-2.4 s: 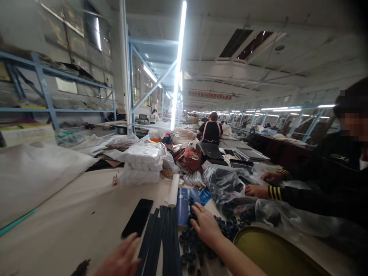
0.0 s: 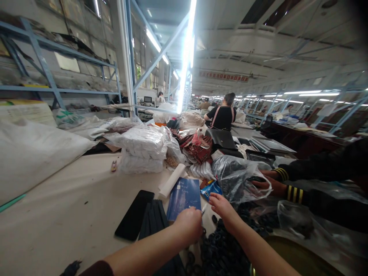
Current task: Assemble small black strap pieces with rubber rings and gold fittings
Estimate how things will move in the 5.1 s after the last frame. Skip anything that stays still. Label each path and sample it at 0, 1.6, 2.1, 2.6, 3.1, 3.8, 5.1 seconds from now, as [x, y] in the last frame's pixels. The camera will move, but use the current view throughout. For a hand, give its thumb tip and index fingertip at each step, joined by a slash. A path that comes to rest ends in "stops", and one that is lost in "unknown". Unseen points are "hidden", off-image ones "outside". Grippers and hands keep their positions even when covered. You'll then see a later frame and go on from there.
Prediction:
blue notebook: [185, 199] [176, 193] [181, 195] [185, 194] [186, 193] [187, 197] [188, 196]
pen: [203, 210] hidden hidden hidden [167, 241] hidden [194, 204]

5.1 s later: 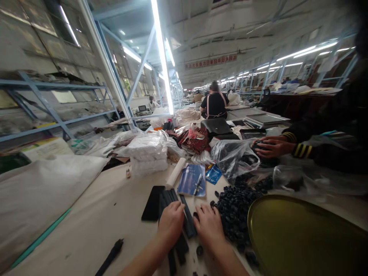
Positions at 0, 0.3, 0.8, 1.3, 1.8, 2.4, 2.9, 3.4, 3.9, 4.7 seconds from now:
black strap piece: hidden hidden hidden hidden [164, 232] outside outside outside outside outside
black rubber ring: hidden hidden hidden hidden hidden hidden [246, 266] outside outside outside
left hand: [184, 212]/[188, 205] [205, 257]/[208, 244] [224, 251]/[220, 230] [198, 227]/[200, 219] [171, 239]/[172, 235] outside outside outside outside outside
right hand: [198, 215]/[196, 207] [215, 269]/[207, 250] [239, 209]/[239, 196] [219, 223]/[216, 210] outside/[219, 273] outside [250, 271]/[246, 273] outside outside outside

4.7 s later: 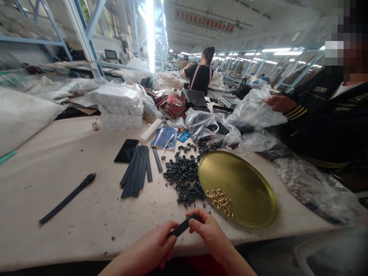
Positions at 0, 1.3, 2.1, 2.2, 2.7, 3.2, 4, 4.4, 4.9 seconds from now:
black strap piece: [181, 228] hidden [174, 215] [175, 219] [179, 221] [183, 221] [180, 228] [181, 228] [178, 226]
gold buckle: hidden [183, 203] [182, 224] [183, 229] [186, 212] [177, 226] [173, 234] [175, 235] [172, 231]
right hand: [183, 225]/[183, 221] [183, 201]/[188, 203] [188, 227]/[185, 207] [186, 230]/[184, 206] [188, 213]/[188, 206] [185, 220]/[182, 226] [176, 241]/[176, 232] [176, 237]/[177, 232] [177, 230]/[177, 234]

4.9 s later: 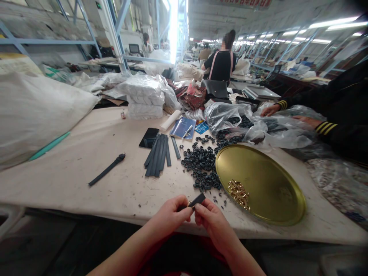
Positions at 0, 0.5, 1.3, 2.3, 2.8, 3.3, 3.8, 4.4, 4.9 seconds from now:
black strap piece: [195, 202] [199, 205] [183, 192] [192, 184] [196, 191] [202, 201] [201, 204] [201, 201] [199, 218]
gold buckle: [190, 205] [194, 208] hidden hidden hidden hidden hidden [195, 201] [206, 214]
black rubber ring: hidden hidden [193, 188] [196, 180] [202, 189] [209, 198] [205, 203] hidden hidden
left hand: [193, 209]/[188, 216] [196, 213]/[191, 218] [183, 194]/[181, 199] [191, 185]/[191, 192] unknown
right hand: [195, 204]/[194, 208] [195, 208]/[198, 211] [198, 188]/[194, 191] [199, 182]/[197, 177] unknown

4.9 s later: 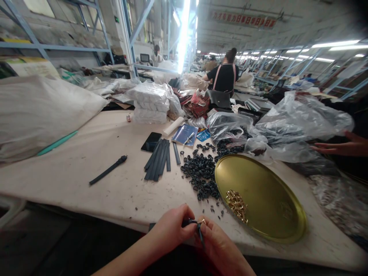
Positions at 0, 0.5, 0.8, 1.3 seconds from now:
gold buckle: [202, 222] [209, 221] [209, 222] [209, 227]
left hand: [195, 225]/[192, 221] [197, 234]/[200, 226] [197, 227]/[200, 220] [194, 236]/[196, 235]
right hand: [202, 224]/[198, 228] [201, 219]/[203, 219] [200, 217]/[201, 222] [201, 226]/[200, 232]

